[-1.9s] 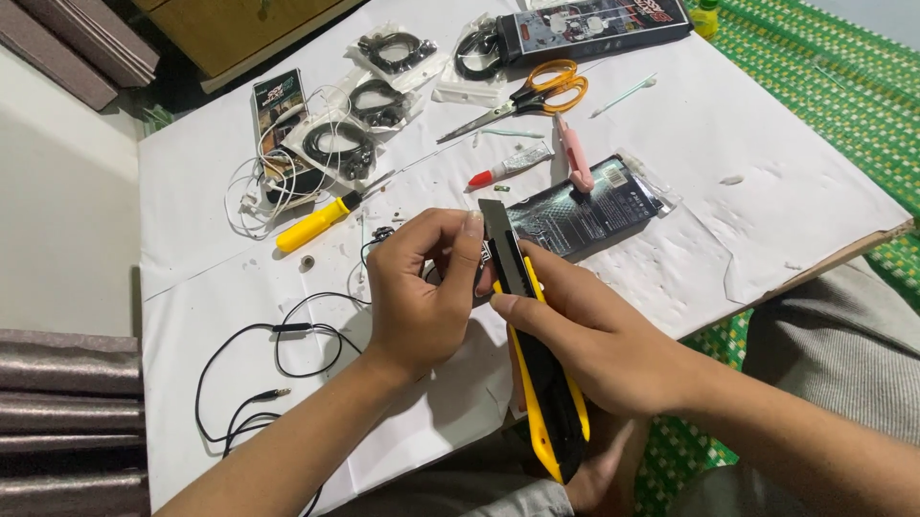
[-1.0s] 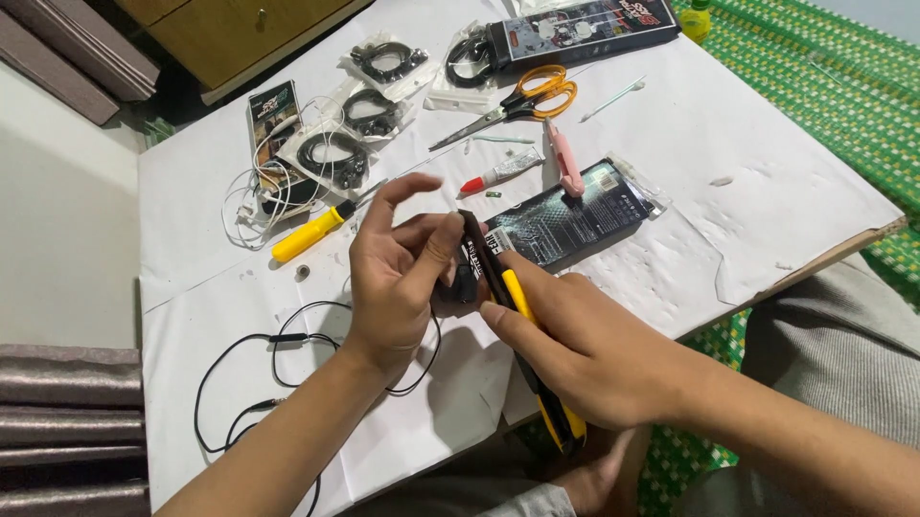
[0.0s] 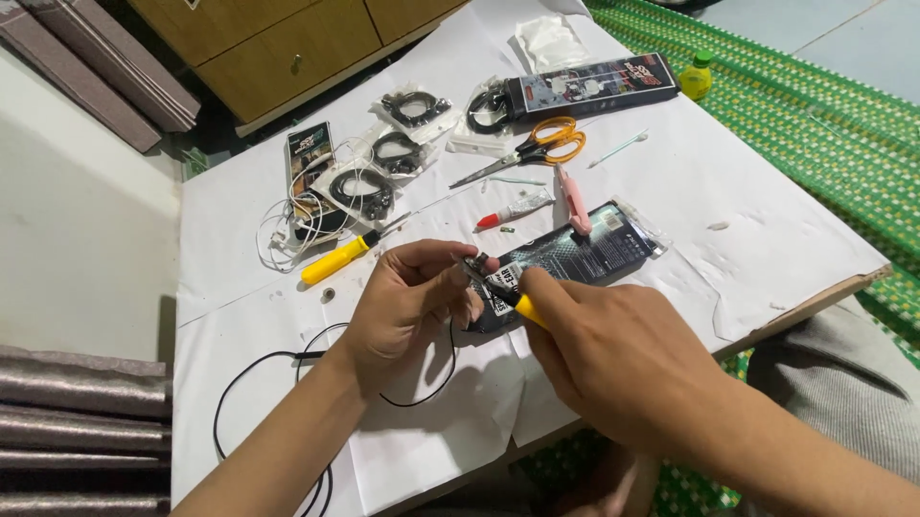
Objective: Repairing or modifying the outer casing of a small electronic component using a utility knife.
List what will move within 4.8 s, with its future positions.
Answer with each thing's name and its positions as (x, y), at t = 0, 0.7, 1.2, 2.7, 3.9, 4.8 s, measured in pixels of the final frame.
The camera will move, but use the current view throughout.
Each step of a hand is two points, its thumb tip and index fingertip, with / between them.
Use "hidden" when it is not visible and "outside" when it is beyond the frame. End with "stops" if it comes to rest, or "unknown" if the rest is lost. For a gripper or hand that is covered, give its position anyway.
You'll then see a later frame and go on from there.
yellow and black utility knife: (529, 307) (540, 283) (531, 281) (514, 285) (501, 290) (498, 284)
left hand: (459, 274)/(476, 255) (467, 267)/(488, 236) (482, 273)/(497, 240) (453, 248)/(466, 242) (434, 240)/(465, 251) (438, 241)/(466, 256)
right hand: (531, 328)/(552, 316) (541, 302)/(552, 282) (516, 286)/(559, 286) (496, 289)/(536, 282) (482, 296)/(522, 293) (483, 290)/(520, 283)

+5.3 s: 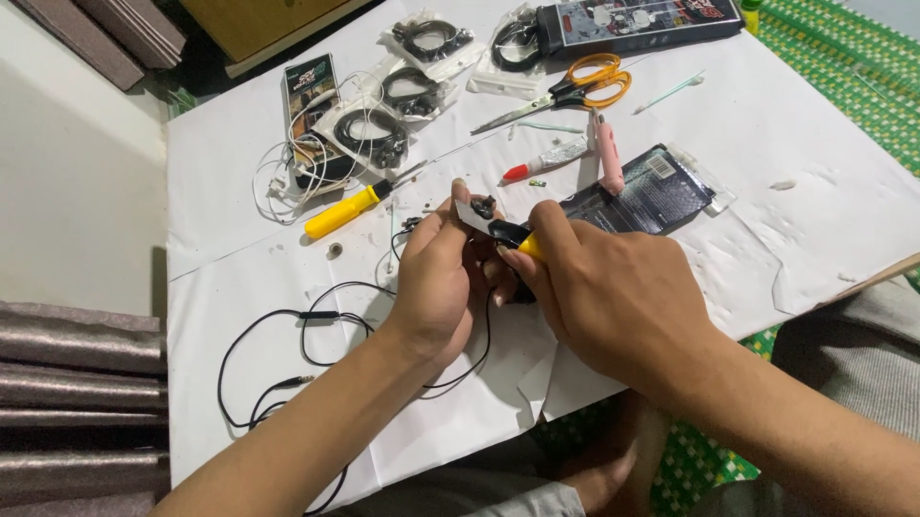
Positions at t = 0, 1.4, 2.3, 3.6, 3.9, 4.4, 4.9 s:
yellow and black utility knife: (529, 244) (546, 245) (555, 225) (540, 232) (533, 231) (531, 236) (527, 237)
left hand: (453, 188)/(494, 208) (464, 189)/(493, 209) (503, 217)/(514, 239) (472, 203)/(501, 221) (470, 208)/(483, 232) (464, 203)/(502, 211) (468, 203)/(484, 214)
right hand: (512, 251)/(553, 248) (524, 254)/(557, 237) (544, 232)/(578, 224) (525, 238)/(558, 226) (523, 241)/(556, 220) (516, 245)/(554, 225) (517, 239)/(554, 229)

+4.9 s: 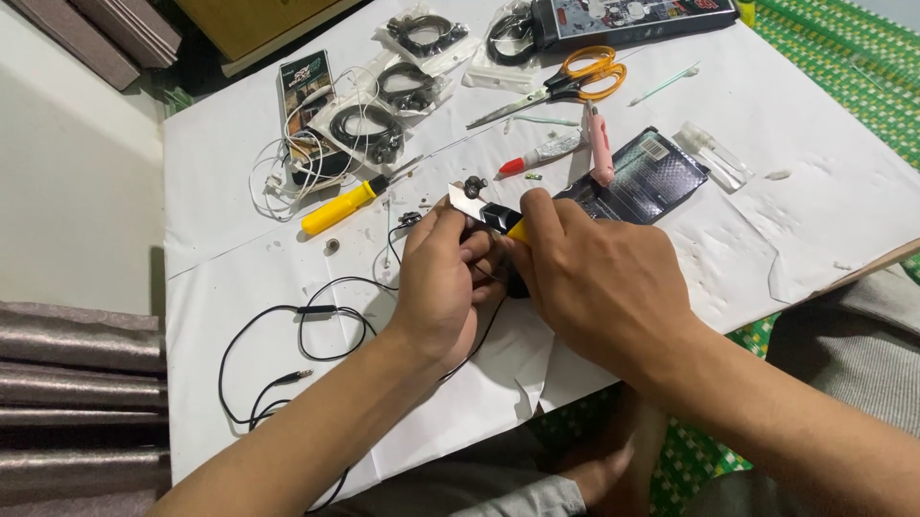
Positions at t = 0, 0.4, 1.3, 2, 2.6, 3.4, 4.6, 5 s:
yellow and black utility knife: (517, 230) (519, 226) (537, 222) (524, 243) (512, 246) (496, 245) (520, 239) (539, 233)
left hand: (459, 197)/(475, 208) (462, 200)/(485, 213) (473, 206)/(483, 226) (452, 179)/(461, 245) (453, 192)/(481, 205) (440, 203)/(485, 217) (461, 204)/(486, 223) (471, 203)/(486, 210)
right hand: (507, 232)/(544, 221) (509, 234)/(545, 218) (531, 234)/(555, 233) (510, 248)/(542, 234) (505, 252)/(539, 237) (487, 262)/(523, 240) (511, 250)/(547, 232) (540, 241)/(531, 196)

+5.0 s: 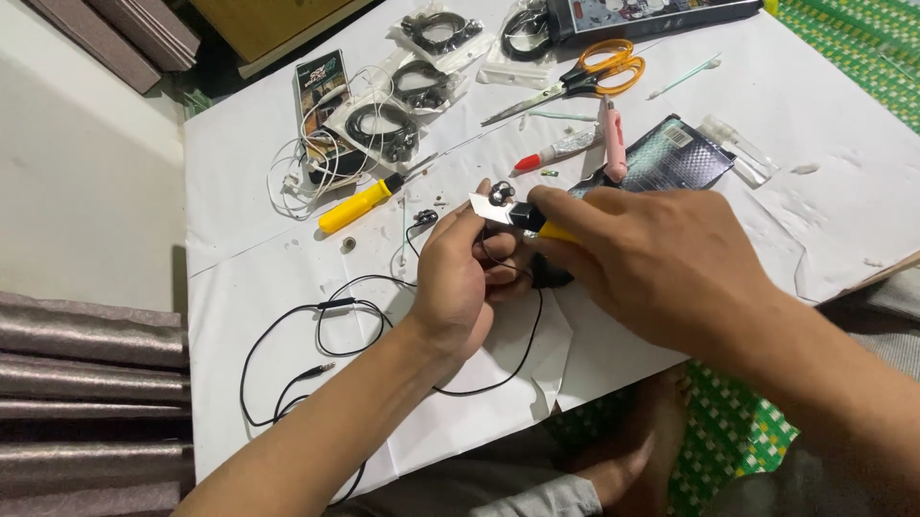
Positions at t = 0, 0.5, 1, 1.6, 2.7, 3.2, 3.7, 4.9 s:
yellow and black utility knife: (553, 231) (573, 229) (572, 240) (557, 237) (547, 255) (653, 247) (770, 339) (693, 319)
black wired earphones: (342, 302) (340, 306) (344, 303) (342, 302) (343, 305) (336, 319) (341, 321) (330, 325)
left hand: (484, 201)/(499, 209) (488, 197)/(506, 215) (491, 192)/(519, 225) (488, 191)/(521, 212) (433, 172)/(493, 230) (536, 227)/(559, 275) (579, 265)/(565, 268) (577, 274)/(559, 251)
right hand: (554, 239)/(545, 194) (568, 246)/(530, 194) (542, 254)/(518, 171) (540, 244)/(515, 174) (528, 289)/(544, 230) (641, 262)/(644, 248) (761, 350)/(733, 312) (718, 363)/(716, 313)

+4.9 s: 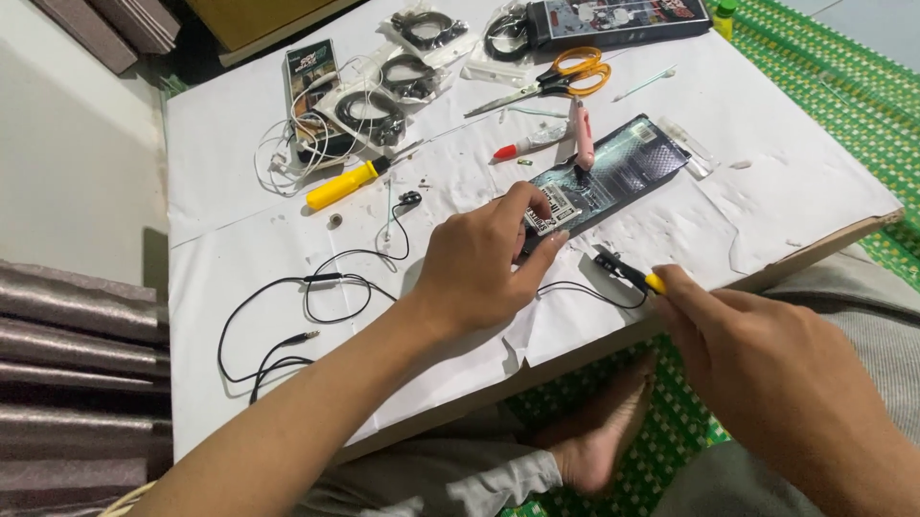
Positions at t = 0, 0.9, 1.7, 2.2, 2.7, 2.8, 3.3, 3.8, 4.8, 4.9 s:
yellow and black utility knife: (654, 283) (639, 254) (642, 180) (657, 191) (657, 191) (657, 191) (640, 168) (626, 163) (621, 229) (627, 221)
black wired earphones: (331, 277) (328, 276) (325, 282) (319, 283) (321, 295) (323, 297) (332, 282) (334, 289) (322, 281) (314, 283)
left hand: (557, 237)/(542, 217) (593, 260)/(535, 244) (562, 252)/(534, 234) (557, 241)/(529, 236) (548, 220)/(528, 220) (547, 214)/(525, 210) (527, 204)/(535, 179) (526, 207)/(541, 187) (482, 203)/(501, 194) (479, 226)/(481, 216)
right hand: (674, 318)/(673, 277) (639, 271)/(625, 250) (638, 166)/(653, 164) outside unknown

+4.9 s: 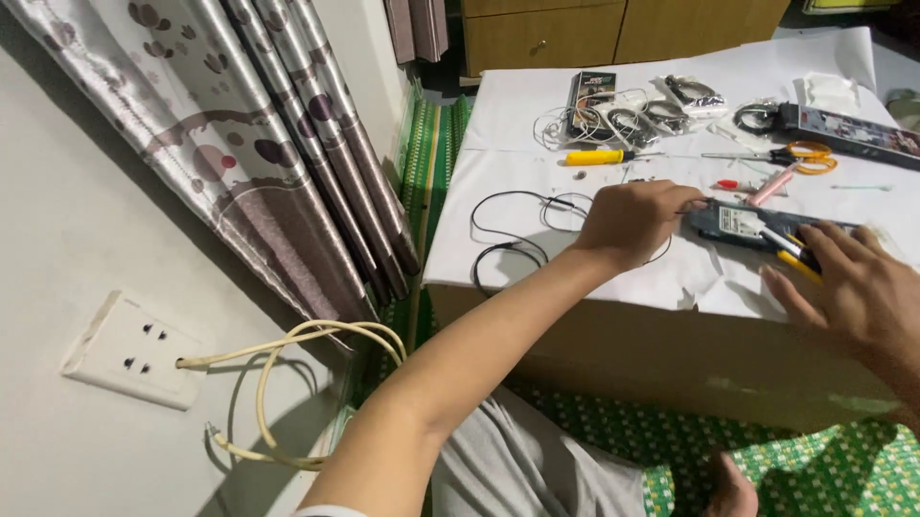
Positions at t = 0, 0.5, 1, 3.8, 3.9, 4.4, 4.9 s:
yellow and black utility knife: (795, 256) (796, 247) (801, 248) (809, 273) stops
left hand: (689, 208)/(693, 203) (682, 213)/(660, 216) (672, 214)/(661, 214) (659, 218)/(646, 226) (660, 219)/(651, 226) (648, 223)/(644, 230) (653, 229)/(642, 228)
right hand: (774, 274)/(808, 238) (777, 273)/(810, 228) (777, 277)/(813, 226) (908, 236)/outside unknown

